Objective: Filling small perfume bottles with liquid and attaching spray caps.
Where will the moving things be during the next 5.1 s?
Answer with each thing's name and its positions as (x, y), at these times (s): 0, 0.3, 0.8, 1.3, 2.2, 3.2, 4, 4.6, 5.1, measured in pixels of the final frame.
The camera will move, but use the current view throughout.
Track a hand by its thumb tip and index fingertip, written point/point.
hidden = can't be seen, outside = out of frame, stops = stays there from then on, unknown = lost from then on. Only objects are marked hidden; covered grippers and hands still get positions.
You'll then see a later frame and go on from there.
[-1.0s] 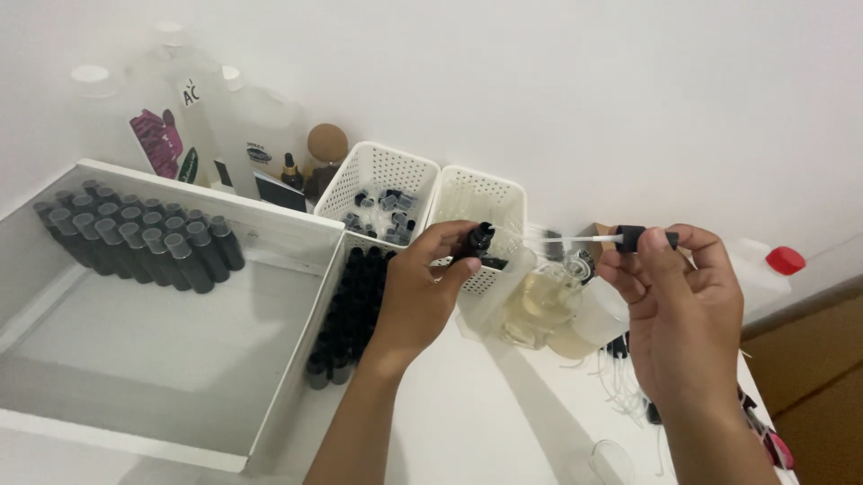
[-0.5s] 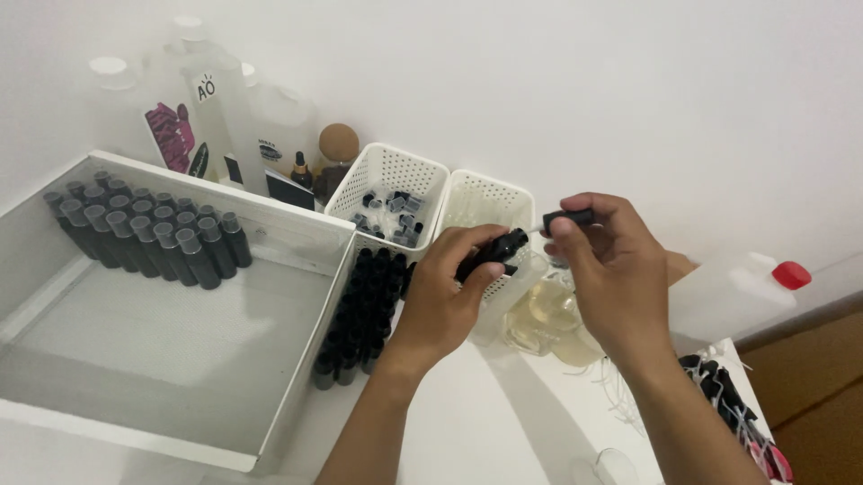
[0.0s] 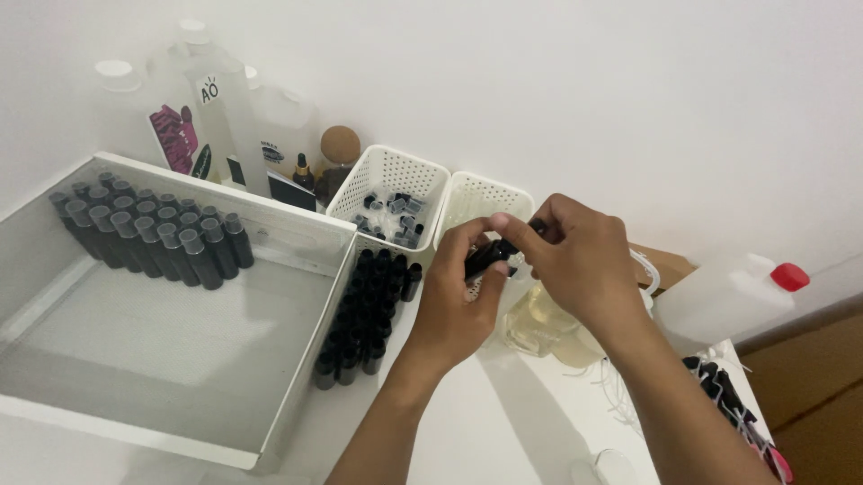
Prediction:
small black perfume bottle: (483, 260) (467, 257) (468, 261) (473, 262) (490, 289) (513, 262) (528, 257) (531, 253) (498, 262)
black spray pump with dip tube: (526, 234) (498, 230) (506, 225) (500, 231) (499, 230) (503, 207) (518, 205) (521, 204) (487, 217)
left hand: (502, 261)/(496, 224) (492, 241)/(487, 230) (488, 240)/(492, 230) (478, 236)/(497, 236) (493, 268)/(511, 277) (518, 252)/(520, 233) (372, 216)/(372, 204) (384, 204)/(387, 197) (454, 207)/(461, 187)
right hand: (501, 219)/(532, 244) (501, 212)/(505, 200) (491, 238)/(495, 215) (495, 245)/(488, 231) (498, 239)/(458, 241) (514, 288)/(524, 250) (540, 286)/(514, 258) (543, 285)/(518, 256) (505, 291)/(492, 273)

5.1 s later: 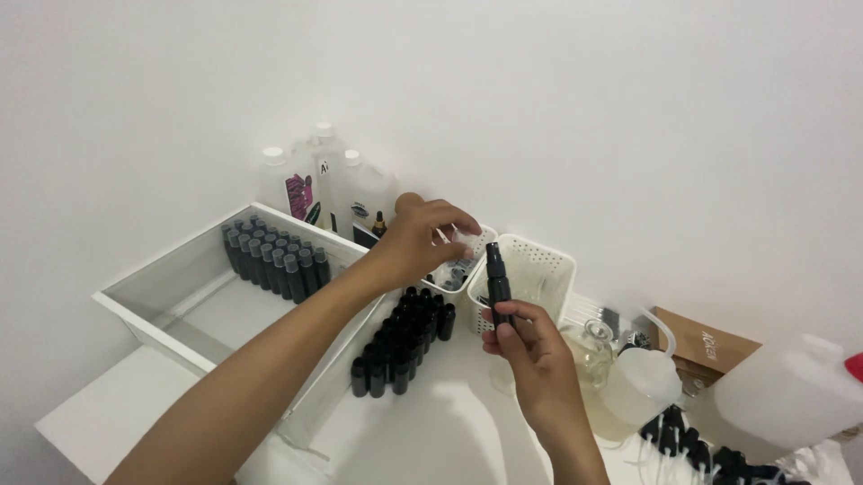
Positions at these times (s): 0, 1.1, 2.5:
small black perfume bottle: (502, 300) (476, 311) (462, 311)
black spray pump with dip tube: (495, 261) (466, 273) hidden
small clear plastic cap: (468, 242) (465, 262) hidden
left hand: (473, 253)/(477, 237) (457, 246)/(481, 277) (458, 268)/(474, 265)
right hand: (504, 325)/(498, 310) (476, 330)/(489, 315) (482, 332)/(486, 313)

